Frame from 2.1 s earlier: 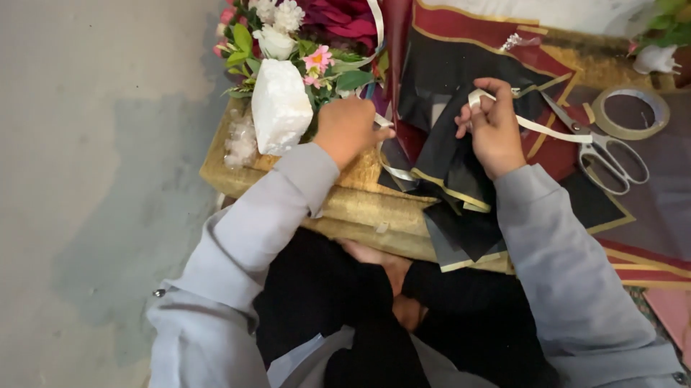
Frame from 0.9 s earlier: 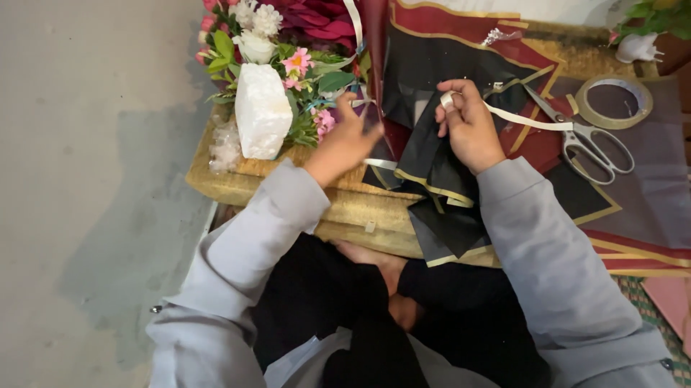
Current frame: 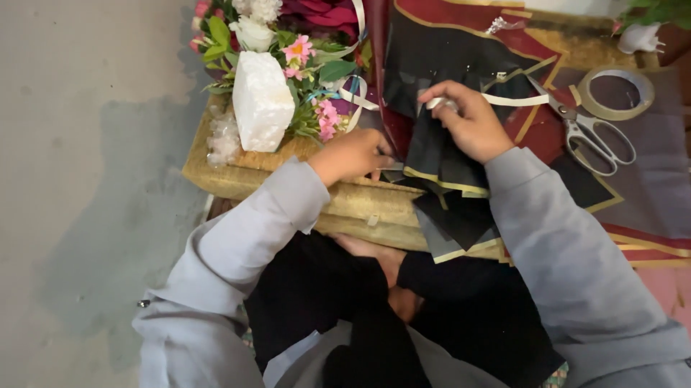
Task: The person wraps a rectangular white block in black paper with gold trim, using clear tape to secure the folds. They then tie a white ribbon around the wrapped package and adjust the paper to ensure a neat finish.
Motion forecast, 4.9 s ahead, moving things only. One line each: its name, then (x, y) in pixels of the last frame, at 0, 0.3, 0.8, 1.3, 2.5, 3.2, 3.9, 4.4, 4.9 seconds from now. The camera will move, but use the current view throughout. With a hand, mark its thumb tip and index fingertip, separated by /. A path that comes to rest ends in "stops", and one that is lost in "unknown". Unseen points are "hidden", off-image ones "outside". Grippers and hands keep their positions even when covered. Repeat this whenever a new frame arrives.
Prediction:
white satin ribbon: (492, 99) (492, 100) (451, 93) (450, 100) (523, 160) (519, 151) (529, 135) (541, 129) (596, 118)
pleated black paper with gold trim: (441, 149) (440, 149) (457, 142) (458, 139) (476, 117) stops
left hand: (395, 163)/(393, 158) (383, 164)/(392, 158) (384, 134)/(418, 146) (377, 115)/(381, 111) (354, 112)/(350, 110) (377, 143)/(366, 140) (391, 115)/(378, 105) (390, 106)/(365, 106) (366, 105)/(367, 93)
right hand: (440, 109)/(421, 97) (440, 110)/(423, 98) (454, 95)/(439, 92) (448, 101)/(434, 99) (556, 120)/(545, 110) (536, 185)/(535, 173) (534, 140)/(551, 141) (556, 125)/(558, 127) (687, 90)/outside

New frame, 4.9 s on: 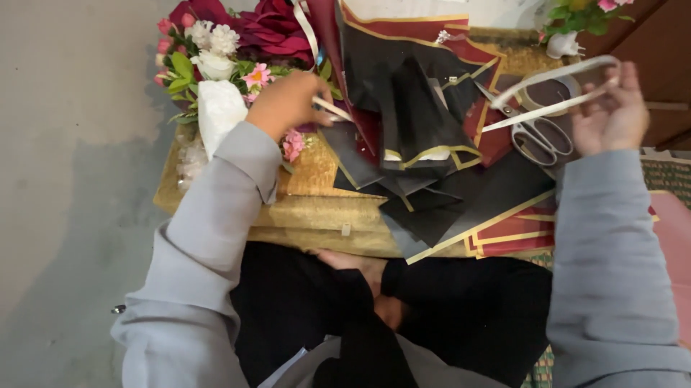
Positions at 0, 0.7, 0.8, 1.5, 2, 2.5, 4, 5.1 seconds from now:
white satin ribbon: (529, 115) (414, 80) (413, 84) (506, 85) (458, 68) (420, 56) (401, 69) (410, 97)
pleated black paper with gold trim: (419, 116) (403, 128) (400, 132) (417, 114) stops
left hand: (327, 121)/(327, 111) (344, 34)/outside (334, 33)/outside unknown
right hand: (601, 85)/(623, 64) (401, 133)/(399, 107) (402, 135)/(401, 111) (533, 14)/(538, 10) (433, 52)/(423, 17) (443, 16)/(430, 13) (526, 43)/(503, 62) (509, 83)/(538, 70)

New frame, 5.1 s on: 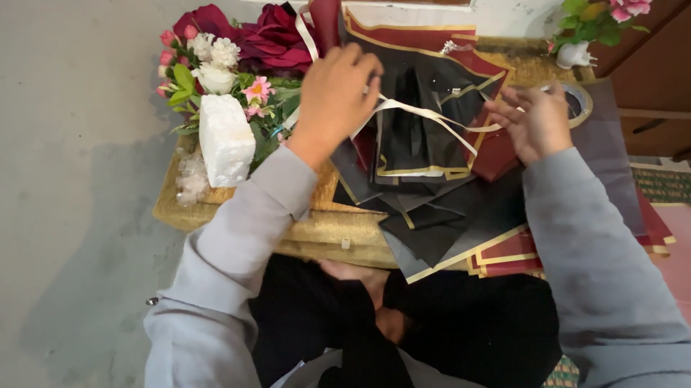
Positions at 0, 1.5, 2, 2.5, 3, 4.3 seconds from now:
white satin ribbon: (416, 110) (414, 150) (415, 154) (417, 156) (412, 156) (423, 131)
pleated black paper with gold trim: (418, 129) (417, 157) (417, 162) (416, 162) (414, 164) (415, 150)
left hand: (376, 77)/(378, 72) (428, 166)/(409, 118) (429, 169)/(416, 120) (431, 178)/(418, 120) (429, 181)/(419, 125) (416, 129)/(417, 109)
right hand: (520, 96)/(552, 82) (422, 136)/(424, 110) (420, 138)/(426, 110) (422, 134)/(425, 104) (418, 139)/(426, 103) (438, 135)/(432, 128)

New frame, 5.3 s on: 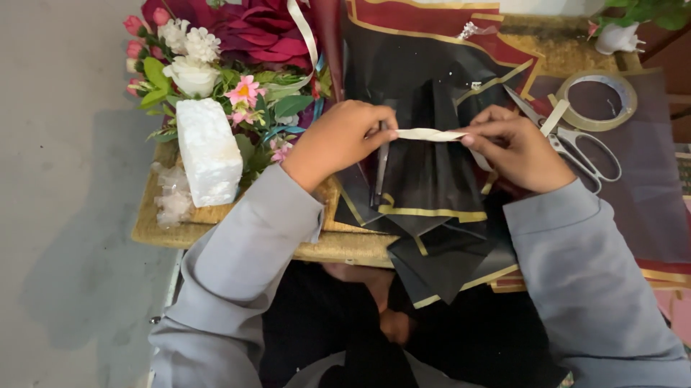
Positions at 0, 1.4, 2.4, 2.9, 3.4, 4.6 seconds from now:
white satin ribbon: (428, 135) (419, 138) (418, 148) (400, 146) (429, 139) (457, 105)
pleated black paper with gold trim: (432, 160) (432, 160) (432, 162) (424, 168) (425, 170) (391, 197)
left hand: (396, 135)/(392, 140) (321, 138)/(310, 148) (396, 186)/(434, 180) (378, 201)/(416, 191) (412, 148)/(410, 137) (407, 177)/(448, 110)
right hand: (465, 139)/(452, 129) (533, 127)/(533, 131) (480, 131)/(454, 134) (434, 160)/(429, 150) (437, 150)/(437, 144) (477, 102)/(473, 105)

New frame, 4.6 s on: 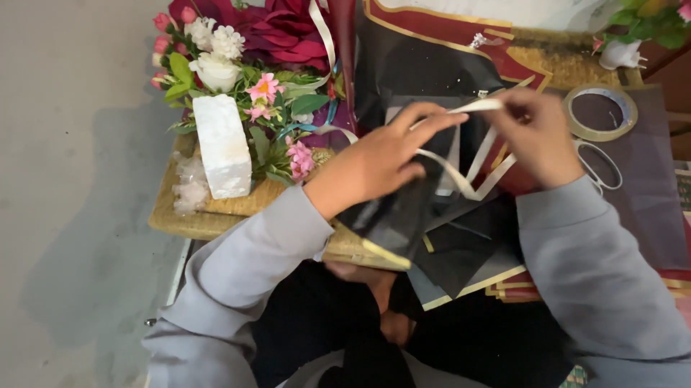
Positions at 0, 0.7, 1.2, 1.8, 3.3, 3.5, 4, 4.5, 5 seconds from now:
white satin ribbon: (466, 110) (478, 185) (528, 170) (541, 159) stops
pleated black paper with gold trim: (402, 194) (392, 179) (396, 186) (424, 165) (431, 166) stops
left hand: (418, 175)/(461, 111) (269, 57)/(252, 19) (174, 1)/outside (417, 162)/(408, 110) (426, 164)/(426, 124) (425, 164)/(427, 123) (428, 166)/(430, 120) (430, 165)/(429, 112) (435, 164)/(442, 124)
right hand: (487, 107)/(483, 110) (597, 111)/(620, 78) (410, 158)/(413, 130) (437, 136)/(436, 105) (450, 136)/(453, 108) (455, 136)/(456, 109) (448, 129)/(446, 95) (444, 133)/(441, 107) (446, 134)/(442, 106)

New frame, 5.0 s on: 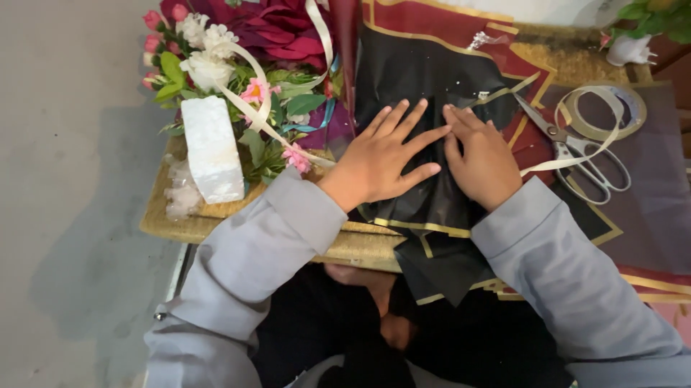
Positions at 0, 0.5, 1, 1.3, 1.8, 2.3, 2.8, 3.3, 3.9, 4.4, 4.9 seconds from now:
left hand: (436, 168)/(444, 126) (440, 176)/(435, 128) (437, 171)/(438, 129) (433, 174)/(432, 127) (438, 180)/(435, 119) (441, 152)/(441, 99) (436, 167)/(441, 124) (431, 176)/(436, 127) (443, 187)/(432, 114) (445, 190)/(435, 115) (444, 192)/(422, 120)
right hand: (447, 136)/(444, 107) (451, 131)/(445, 104) (451, 128)/(448, 100) (445, 135)/(445, 105) (446, 135)/(445, 107) (460, 122)/(455, 94) (450, 132)/(442, 114) (457, 125)/(450, 106) (438, 148)/(444, 142) (440, 151)/(441, 147) (439, 156)/(446, 147)

